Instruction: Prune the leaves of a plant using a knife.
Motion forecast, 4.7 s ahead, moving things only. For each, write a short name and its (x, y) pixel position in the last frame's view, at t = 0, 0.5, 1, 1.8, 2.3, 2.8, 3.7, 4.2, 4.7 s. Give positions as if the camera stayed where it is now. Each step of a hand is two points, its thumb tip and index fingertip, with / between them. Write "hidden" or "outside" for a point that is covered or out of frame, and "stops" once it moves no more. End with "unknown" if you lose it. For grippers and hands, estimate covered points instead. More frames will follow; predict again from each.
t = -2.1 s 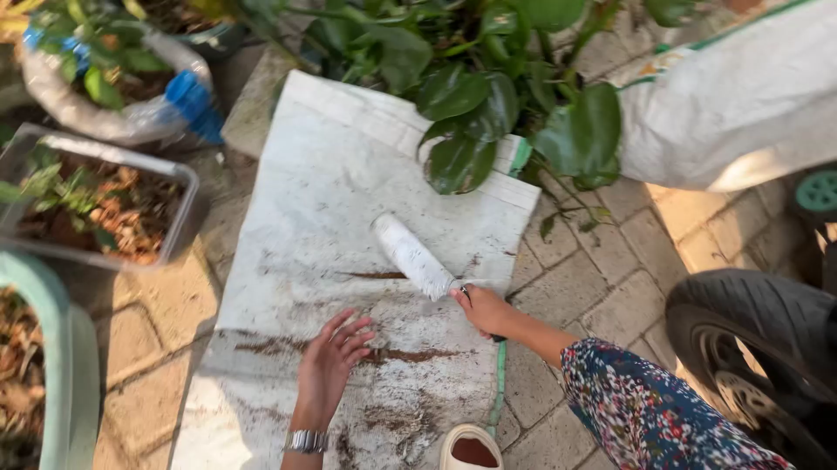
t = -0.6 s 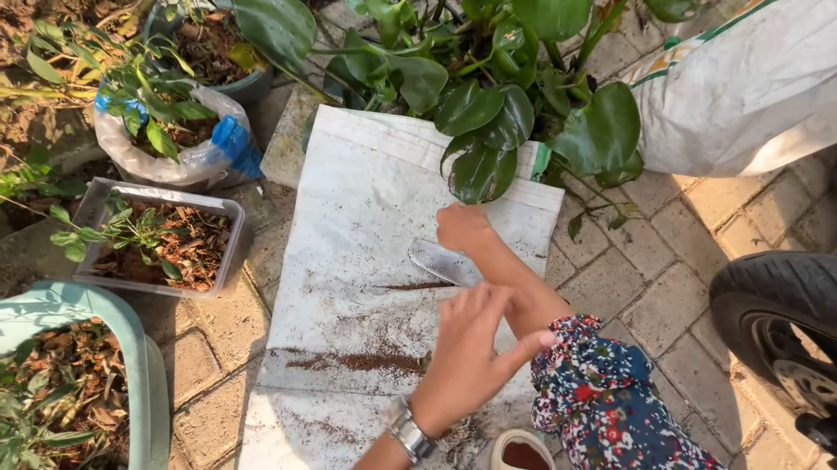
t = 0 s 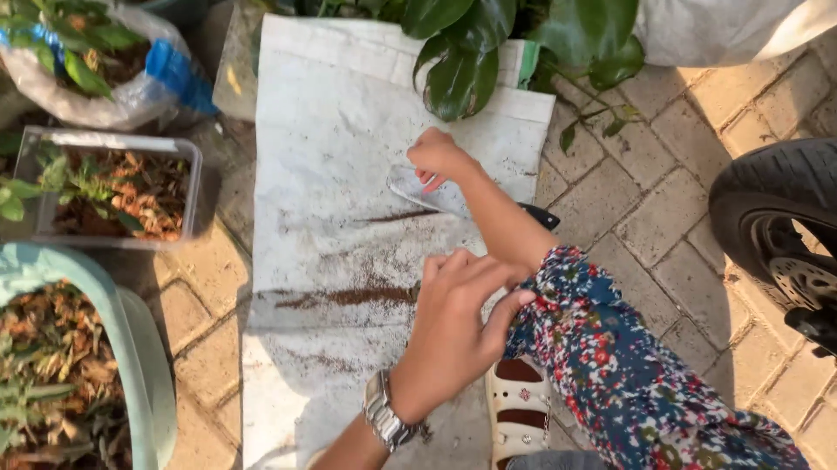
black-handled kitchen knife: (451, 200) (451, 200) (451, 200) (451, 200) (451, 200) (451, 200) (453, 198) (467, 209) (467, 209)
uprooted leafy plant with dark roots: (549, 26) (549, 26) (549, 26) (549, 26) outside outside outside outside outside
left hand: (530, 292)/(528, 274) (597, 396)/(600, 382) (592, 409)/(618, 401) (329, 230)/(325, 218) (338, 238)/(352, 232) (365, 243)/(380, 238) (355, 267)/(346, 253) (334, 306)/(325, 292) unknown
right hand: (418, 154)/(419, 162) (465, 122)/(464, 132) (479, 125)/(484, 135) (521, 122)/(523, 127) outside (492, 142)/(485, 136) (490, 211)/(496, 184) (504, 95)/(501, 96) (563, 65)/(576, 61)

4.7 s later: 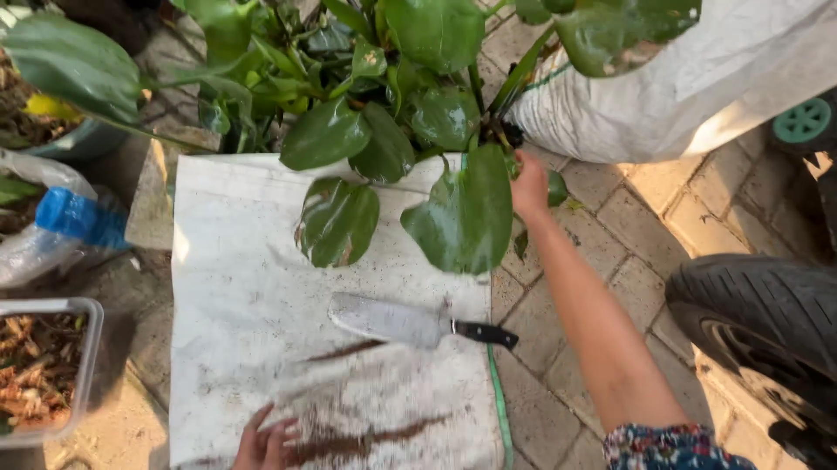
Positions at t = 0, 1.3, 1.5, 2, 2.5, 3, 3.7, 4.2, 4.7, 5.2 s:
black-handled kitchen knife: (416, 325) (416, 325) (416, 325) (423, 320) (419, 330) (440, 369) (509, 308) (487, 302) (484, 303) (470, 306)
uprooted leafy plant with dark roots: (481, 124) (476, 160) (436, 210) (456, 249) (456, 249) (456, 249) (442, 221) (423, 204) (425, 208) (421, 193)
right hand: (499, 171)/(511, 164) (531, 74)/(524, 63) (494, 155)/(492, 160) (463, 327)/(464, 300) (488, 381)/(486, 356) (456, 430)/(445, 424) (518, 398)/(508, 416) (509, 381)/(503, 401) (511, 385)/(511, 390) (501, 374)/(504, 394)

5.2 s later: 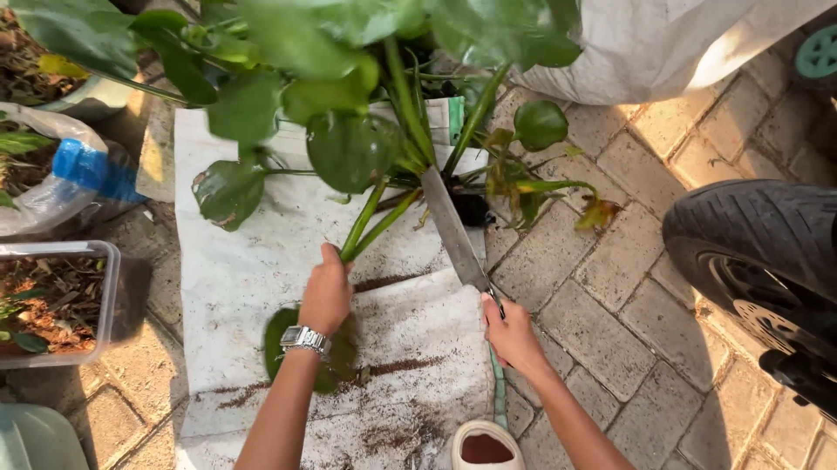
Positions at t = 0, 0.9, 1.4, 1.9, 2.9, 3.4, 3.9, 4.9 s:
black-handled kitchen knife: (462, 248) (507, 209) (458, 248) (443, 249) (539, 280) (474, 270) (483, 261) (412, 292)
uprooted leafy plant with dark roots: (405, 124) (415, 117) (433, 125) (401, 125) (434, 124) (417, 129) (409, 129) (400, 155)
bunch of cut leaf stalks: hidden (318, 277) (322, 183) (330, 260) (400, 251) (394, 268) (377, 295) (148, 397)
left hand: (346, 264)/(335, 259) (333, 273)/(328, 267) (365, 167)/(379, 130) (352, 226)/(339, 228) (421, 224)/(417, 224) (405, 209)/(403, 230) (397, 268)/(395, 273) (213, 342)/(198, 365)
right hand: (483, 302)/(487, 322) (484, 287)/(479, 308) (474, 295)/(477, 315) (479, 296)/(471, 314) (537, 319)/(528, 341) (513, 325)/(515, 340) (513, 310)/(511, 322) (463, 339)/(464, 356)

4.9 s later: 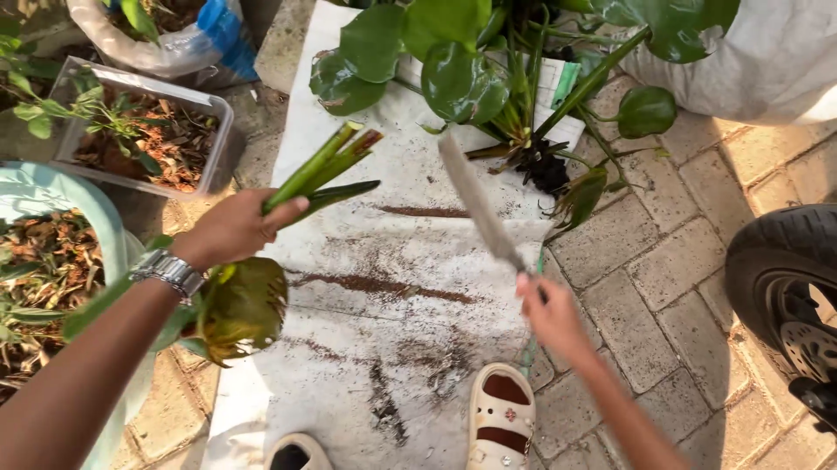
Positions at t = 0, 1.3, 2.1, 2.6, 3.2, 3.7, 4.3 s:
black-handled kitchen knife: (490, 225) (419, 276) (422, 297) (424, 296) (411, 308) (402, 292) (379, 272)
bunch of cut leaf stalks: (242, 242) (296, 333) (297, 340) (306, 336) (291, 339) stops
left hand: (309, 212)/(283, 232) (348, 324)/(330, 316) (333, 322)/(338, 291) (351, 321)/(340, 287) (349, 319)/(340, 283) (341, 318)/(342, 286) (350, 316)/(343, 289)
right hand: (519, 284)/(514, 301) (419, 347)/(414, 354) (431, 349)/(431, 355) (440, 339)/(453, 337) (421, 351)/(443, 348) (420, 341)/(427, 337) (398, 314)/(404, 308)

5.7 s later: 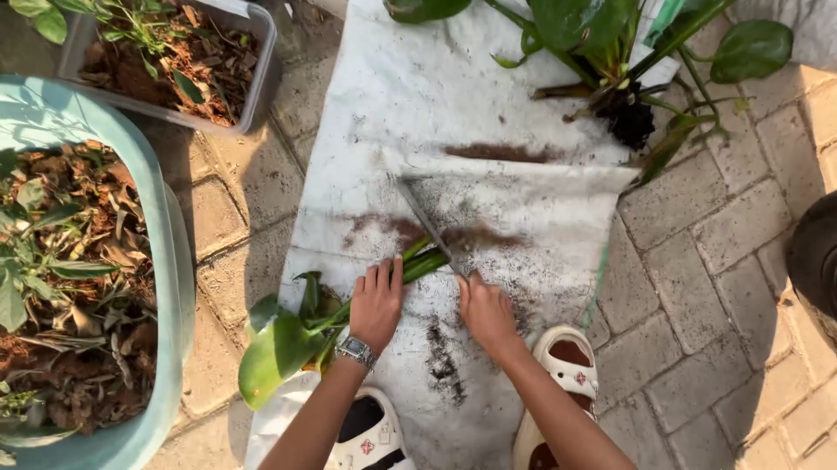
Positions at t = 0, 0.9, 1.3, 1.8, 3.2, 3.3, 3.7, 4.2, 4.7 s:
black-handled kitchen knife: (438, 239) (432, 249) (447, 214) (426, 247) (433, 249) (439, 232) (426, 251) (442, 250) (437, 245)
left hand: (391, 299)/(395, 264) (413, 288)/(404, 257) (410, 289)/(403, 257) (396, 296)/(399, 257) (377, 308)/(381, 274) (374, 310)/(381, 273) (375, 312)/(384, 275) (376, 311)/(386, 272) (382, 306)/(385, 280)
right hand: (462, 287)/(467, 292) (458, 289)/(466, 287) (465, 277)/(462, 289) (455, 290)/(461, 292) (450, 287)/(456, 303) (454, 289)/(453, 304) (450, 293)/(461, 294) (457, 290)/(457, 295) (456, 288)/(459, 302)

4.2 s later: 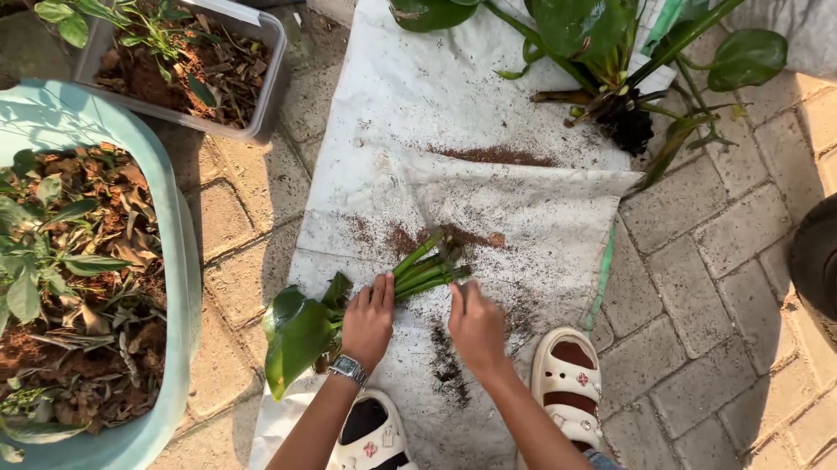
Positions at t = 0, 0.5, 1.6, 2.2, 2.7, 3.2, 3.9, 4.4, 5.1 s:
black-handled kitchen knife: (442, 248) (437, 244) (436, 229) (437, 244) (433, 239) (435, 237) (433, 229) (432, 237) (446, 216)
left hand: (377, 309)/(386, 270) (382, 304)/(385, 278) (368, 309)/(369, 288) (368, 305)/(368, 295) (368, 303)/(368, 287) (394, 308)/(377, 296) (395, 305)/(380, 296) (397, 307)/(381, 300) (381, 293)/(384, 304)
right hand: (457, 288)/(457, 293) (456, 286)/(459, 300) (454, 274)/(457, 291) (462, 280)/(466, 299) (451, 274)/(460, 291) (456, 273)/(461, 291) (459, 267)/(463, 279) (452, 271)/(463, 281) (459, 267)/(457, 280)

